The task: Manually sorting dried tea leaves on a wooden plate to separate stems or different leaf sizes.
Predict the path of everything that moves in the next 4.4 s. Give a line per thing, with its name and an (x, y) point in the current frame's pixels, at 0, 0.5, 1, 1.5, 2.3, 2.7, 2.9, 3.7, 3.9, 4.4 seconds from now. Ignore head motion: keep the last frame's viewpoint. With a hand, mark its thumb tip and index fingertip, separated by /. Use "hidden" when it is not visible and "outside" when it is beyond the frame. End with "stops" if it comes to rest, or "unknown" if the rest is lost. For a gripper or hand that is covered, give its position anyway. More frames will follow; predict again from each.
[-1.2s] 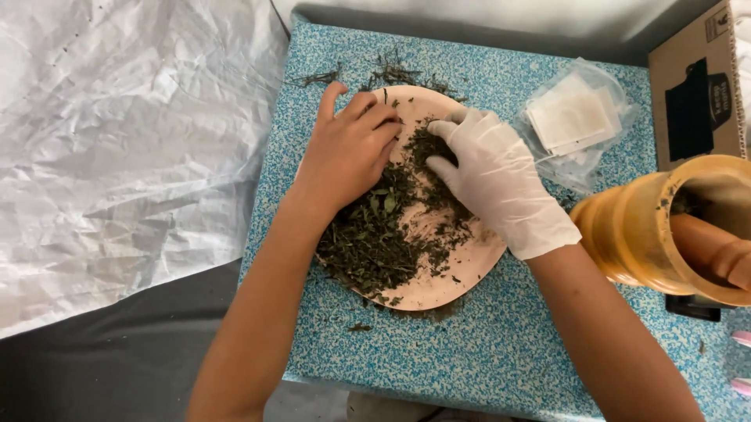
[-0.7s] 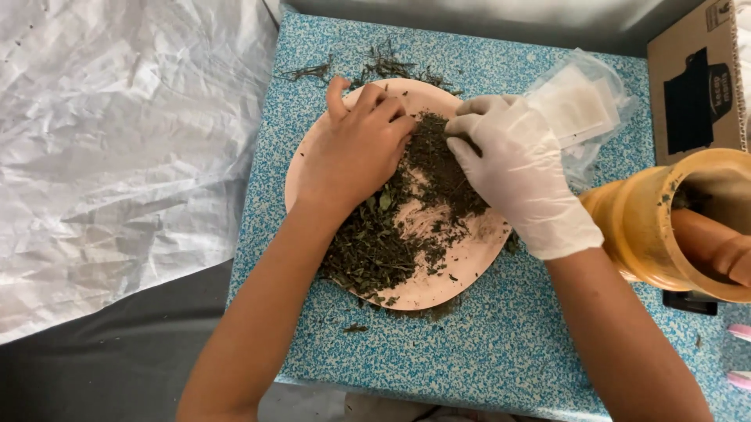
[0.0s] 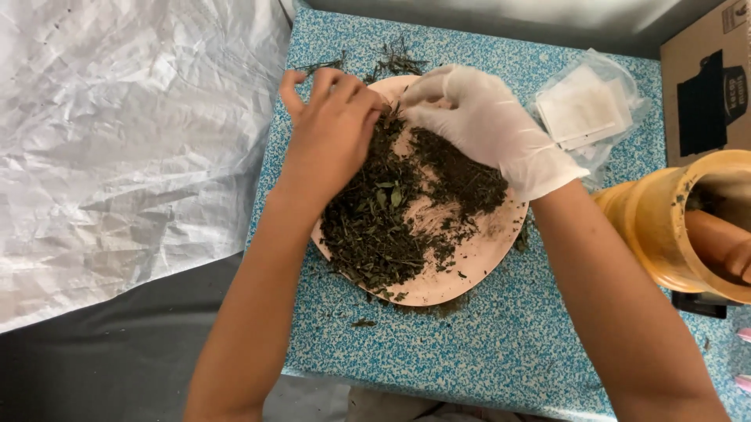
pile of finely crushed tea leaves: (458, 173) (443, 164) (458, 179) (450, 181) (479, 182) (477, 181) (477, 180) (468, 161) (468, 161) (483, 166)
left hand: (378, 114)/(381, 108) (376, 110)/(382, 110) (421, 133)/(418, 130) (387, 123)/(391, 125) (443, 177)/(445, 163) (443, 181)/(450, 164) (443, 181)/(444, 170) (414, 176)/(414, 174) (418, 169)/(410, 170) (406, 142)/(409, 128)
right hand: (409, 116)/(403, 114) (416, 151)/(438, 122) (450, 146)/(455, 142) (427, 157)/(434, 157) (487, 162)/(481, 143) (480, 164)/(479, 141) (479, 166)/(477, 146) (460, 185)/(455, 187) (461, 188)/(462, 174) (487, 227)/(473, 229)

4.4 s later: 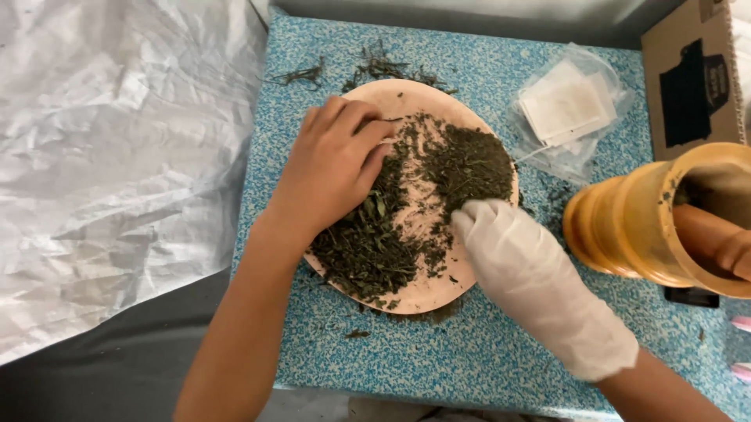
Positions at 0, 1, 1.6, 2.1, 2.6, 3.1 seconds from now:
pile of finely crushed tea leaves: (467, 168) (436, 164) (444, 171) (457, 161) (458, 162) (467, 170)
thin dried tea stem: (393, 120) (392, 123) (342, 102) (344, 110) stops
left hand: (388, 148)/(390, 134) (374, 143)/(387, 128) (329, 111)/(341, 97) (334, 116)/(345, 105) stops
right hand: (475, 229)/(461, 232) (428, 169)/(436, 171) (429, 162)/(443, 138) (423, 193)/(431, 173) (432, 198)/(429, 185) (417, 264)/(412, 238)

